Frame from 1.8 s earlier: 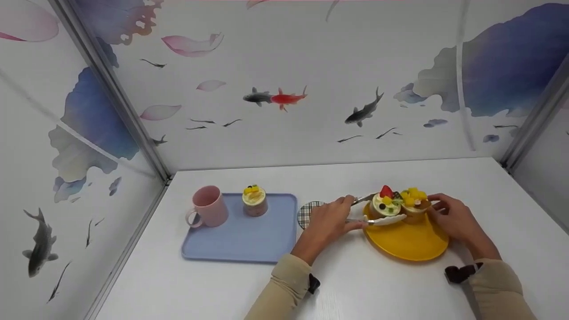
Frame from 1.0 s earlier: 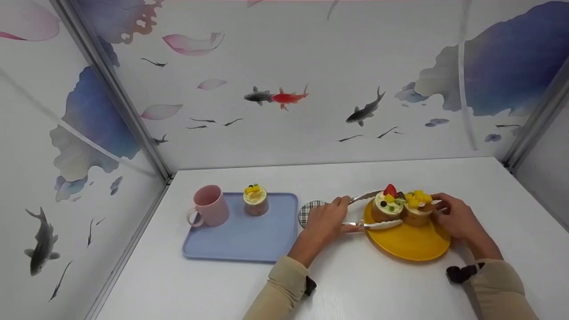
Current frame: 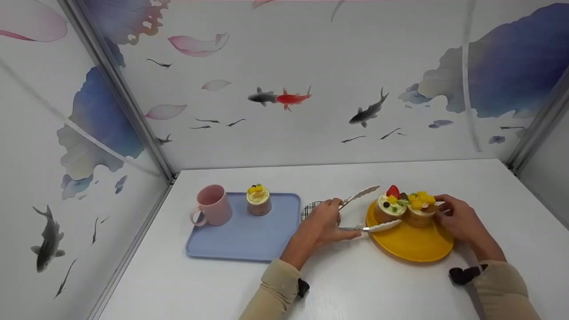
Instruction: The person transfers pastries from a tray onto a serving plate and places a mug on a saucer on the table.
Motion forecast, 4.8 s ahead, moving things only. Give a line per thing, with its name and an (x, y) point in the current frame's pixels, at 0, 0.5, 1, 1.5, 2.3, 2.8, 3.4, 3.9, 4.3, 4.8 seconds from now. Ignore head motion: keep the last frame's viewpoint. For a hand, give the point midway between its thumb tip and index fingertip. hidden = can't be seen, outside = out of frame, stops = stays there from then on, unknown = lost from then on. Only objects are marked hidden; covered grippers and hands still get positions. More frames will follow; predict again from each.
metal tongs with white tips: (352, 216) (346, 218) (340, 219) (331, 218) (310, 218) (296, 218) (283, 219) (270, 218) (257, 212) (245, 210)
left hand: (355, 221) (351, 223) (344, 223) (335, 221) (315, 221) (302, 220) (291, 219) (279, 219) (266, 213) (252, 210)

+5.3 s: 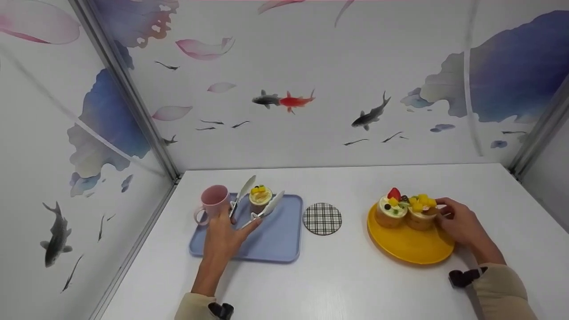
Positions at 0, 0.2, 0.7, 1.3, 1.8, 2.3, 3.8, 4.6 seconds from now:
metal tongs with white tips: (246, 212) (246, 211) (248, 214) (247, 215) (246, 214) (248, 213) (272, 212) (297, 216)
cream pastry with mango and caramel drizzle: (260, 200) (260, 200) (260, 200) (260, 200) (259, 199) (261, 198) (291, 193) (322, 198)
left hand: (252, 212) (252, 214) (253, 221) (252, 221) (250, 216) (252, 218) (279, 214) (305, 219)

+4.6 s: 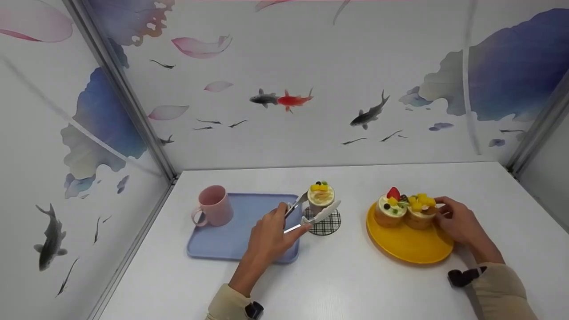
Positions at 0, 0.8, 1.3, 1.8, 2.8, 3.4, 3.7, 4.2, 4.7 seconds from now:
metal tongs with white tips: (296, 216) (318, 226) (335, 231) (346, 235) (359, 243) (374, 246) (378, 246) (382, 244) (382, 248)
cream pastry with mango and caramel drizzle: (321, 198) (345, 211) (362, 218) (376, 224) (390, 232) (407, 236) (412, 235) stops
left hand: (304, 220) (324, 225) (339, 231) (351, 238) (362, 247) (381, 248) (386, 245) (390, 243) (391, 246)

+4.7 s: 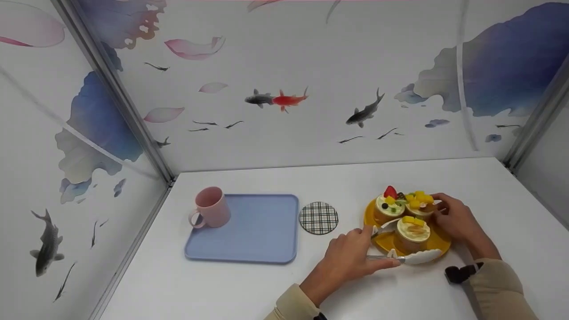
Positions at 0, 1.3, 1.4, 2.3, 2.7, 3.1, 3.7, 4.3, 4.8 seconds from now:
metal tongs with white tips: (380, 246) (358, 250) (355, 250) (319, 236) (304, 229) (291, 228) (274, 230) (260, 234) (256, 239)
left hand: (388, 244) (364, 254) (361, 254) (328, 235) (313, 228) (300, 228) (285, 227) (273, 233) (266, 239)

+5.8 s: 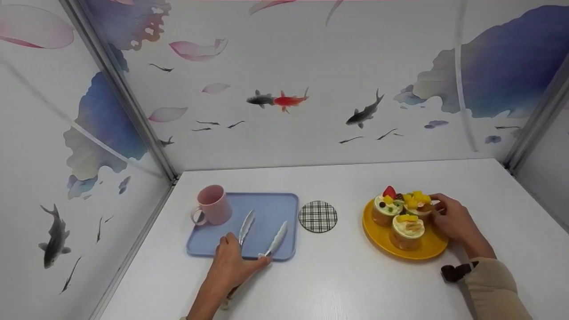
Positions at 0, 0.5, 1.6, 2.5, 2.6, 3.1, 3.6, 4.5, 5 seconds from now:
left hand: (257, 248) (257, 251) (243, 211) (216, 193) (214, 194) (207, 197) (207, 198) (211, 211) (213, 214)
right hand: (430, 206) (431, 206) (429, 182) (367, 190) (362, 194) (344, 209) (335, 218) stops

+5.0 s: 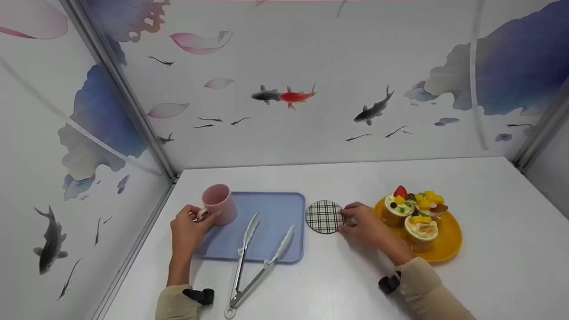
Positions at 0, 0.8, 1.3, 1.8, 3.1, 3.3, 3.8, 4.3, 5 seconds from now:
pink mug: (219, 204) (219, 204) (221, 201) (229, 194) (258, 195) (262, 194) (282, 199) (293, 198) (315, 197)
left hand: (216, 214) (218, 217) (220, 214) (226, 207) (252, 205) (256, 206) (272, 210) (283, 209) (306, 205)

